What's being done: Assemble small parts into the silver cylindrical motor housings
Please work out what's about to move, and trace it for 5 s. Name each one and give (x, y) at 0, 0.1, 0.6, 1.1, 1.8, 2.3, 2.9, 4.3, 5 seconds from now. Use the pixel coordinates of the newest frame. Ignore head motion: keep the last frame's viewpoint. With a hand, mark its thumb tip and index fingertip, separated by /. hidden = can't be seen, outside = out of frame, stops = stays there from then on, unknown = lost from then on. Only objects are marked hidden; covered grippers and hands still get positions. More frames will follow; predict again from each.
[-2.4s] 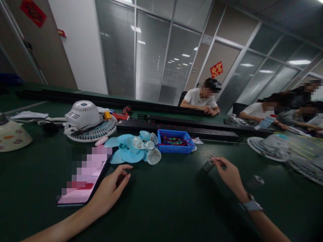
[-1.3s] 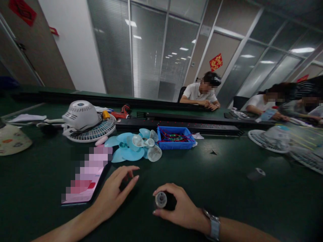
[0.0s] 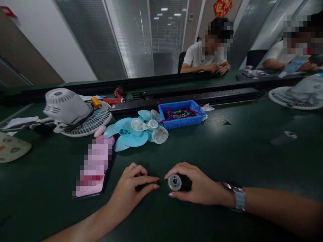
silver cylindrical motor housing: (175, 182) (175, 182) (175, 181) (174, 181) (174, 182) (174, 183) (174, 182) (233, 124) (230, 126)
left hand: (156, 184)/(159, 179) (155, 185)/(159, 179) (156, 184)/(160, 178) (156, 184)/(158, 178) (156, 188)/(158, 179) (155, 186)/(158, 175) (136, 164)/(138, 173) (133, 167)/(135, 175) (137, 166)/(139, 172)
right hand: (172, 200)/(166, 179) (172, 198)/(166, 179) (172, 197)/(165, 179) (173, 196)/(168, 182) (170, 197)/(166, 179) (170, 198)/(166, 180) (170, 198)/(167, 180) (225, 125)/(230, 123) (153, 184)/(147, 172)

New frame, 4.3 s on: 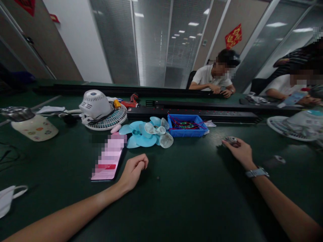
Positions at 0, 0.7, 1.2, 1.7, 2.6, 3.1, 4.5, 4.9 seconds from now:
silver cylindrical motor housing: (231, 142) (228, 143) (228, 143) (228, 143) (228, 143) (228, 143) (226, 142) (172, 177)
left hand: (144, 163)/(144, 170) (146, 162)/(146, 168) (145, 161)/(146, 167) (144, 161)/(146, 167) (144, 163)/(147, 167) (146, 163)/(148, 168) (148, 164)/(153, 167) (170, 180)/(173, 168)
right hand: (223, 141)/(228, 140) (158, 180)/(153, 170) (186, 156)/(182, 150) (170, 173)/(166, 160) (232, 139)/(233, 136) (234, 139)/(234, 136) (220, 142)/(225, 136) (168, 186)/(166, 173)

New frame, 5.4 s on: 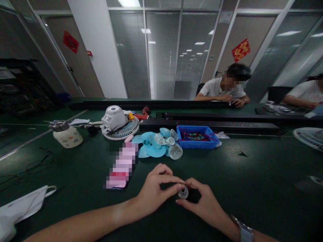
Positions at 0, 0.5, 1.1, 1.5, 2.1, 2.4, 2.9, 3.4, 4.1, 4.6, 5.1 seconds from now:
silver cylindrical motor housing: (183, 192) (181, 193) (240, 155) (239, 157) (239, 157) (239, 157) (239, 157) (239, 157) (188, 189) (184, 194) (183, 192)
left hand: (179, 185)/(183, 181) (162, 185)/(164, 175) (150, 175)/(151, 185) (150, 175)/(151, 185) (150, 176)/(150, 186) (150, 177)/(152, 186) (151, 178)/(154, 186) (152, 178)/(155, 186) (160, 182)/(164, 178) (184, 188)/(187, 185) (166, 191)/(169, 182)
right hand: (177, 202)/(178, 189) (178, 203)/(178, 187) (234, 155)/(241, 152) (224, 161)/(236, 149) (179, 180)/(167, 178) (249, 150)/(247, 145) (248, 152)/(248, 149) (245, 152)/(245, 149) (184, 197)/(182, 183) (177, 205)/(176, 191) (179, 203)/(176, 187)

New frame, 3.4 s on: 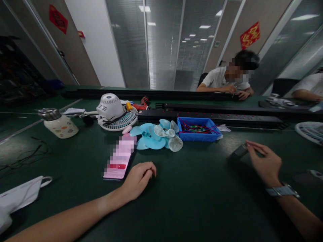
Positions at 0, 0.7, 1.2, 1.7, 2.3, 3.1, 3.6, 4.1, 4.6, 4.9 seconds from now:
silver cylindrical motor housing: (241, 149) (189, 181) (185, 186) (183, 184) (235, 146) (233, 146) (233, 146) (233, 146) (237, 147) (187, 179)
left hand: (151, 170)/(154, 177) (159, 174)/(164, 170) (184, 181)/(188, 177) (165, 183)/(169, 174) (156, 163)/(161, 163) (154, 162)/(156, 159) (156, 164)/(157, 160) (156, 164)/(156, 159) (157, 165)/(157, 159) (157, 169)/(160, 163)
right hand: (248, 145)/(248, 142) (184, 189)/(182, 175) (177, 196)/(176, 182) (179, 194)/(176, 179) (229, 145)/(232, 144) (174, 172)/(167, 169) (245, 144)/(241, 142) (242, 142)/(238, 140) (231, 146)/(234, 141) (186, 188)/(182, 171)

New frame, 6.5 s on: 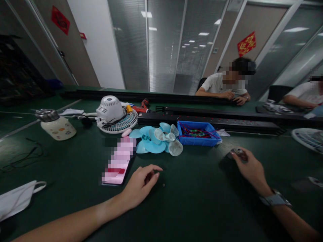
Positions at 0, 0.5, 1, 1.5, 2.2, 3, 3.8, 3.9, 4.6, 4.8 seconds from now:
silver cylindrical motor housing: (236, 154) (237, 154) (237, 154) (237, 154) (239, 152) (184, 193) (183, 193) (188, 186) (236, 153) (236, 153)
left hand: (159, 174)/(162, 171) (151, 171)/(154, 177) (152, 170)/(153, 180) (154, 172)/(156, 179) (155, 174)/(156, 181) (187, 194)/(189, 192) (163, 182)/(168, 174) (160, 175)/(164, 169) (153, 173)/(156, 180) (153, 173)/(156, 182)
right hand: (232, 153)/(236, 149) (200, 172)/(196, 157) (169, 184)/(167, 181) (245, 148)/(241, 148) (236, 151)/(237, 145) (178, 206)/(178, 190) (178, 210)/(177, 189) (184, 196)/(183, 178) (229, 150)/(233, 149) unknown

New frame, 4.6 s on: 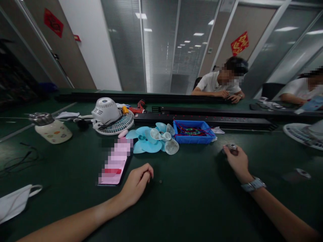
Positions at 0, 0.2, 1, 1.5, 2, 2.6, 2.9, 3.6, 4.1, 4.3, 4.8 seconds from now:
silver cylindrical motor housing: (231, 149) (230, 149) (228, 148) (228, 148) (228, 148) (230, 147) (214, 151) (182, 185) (181, 185) (181, 185) (230, 151)
left hand: (149, 171)/(152, 178) (149, 172)/(152, 179) (148, 172)/(151, 180) (150, 172)/(151, 181) (149, 173)/(151, 181) (150, 173)/(151, 180) (150, 173)/(154, 179) (180, 186)/(184, 179) (161, 175)/(164, 171) (159, 181)/(161, 177) (149, 168)/(151, 170)

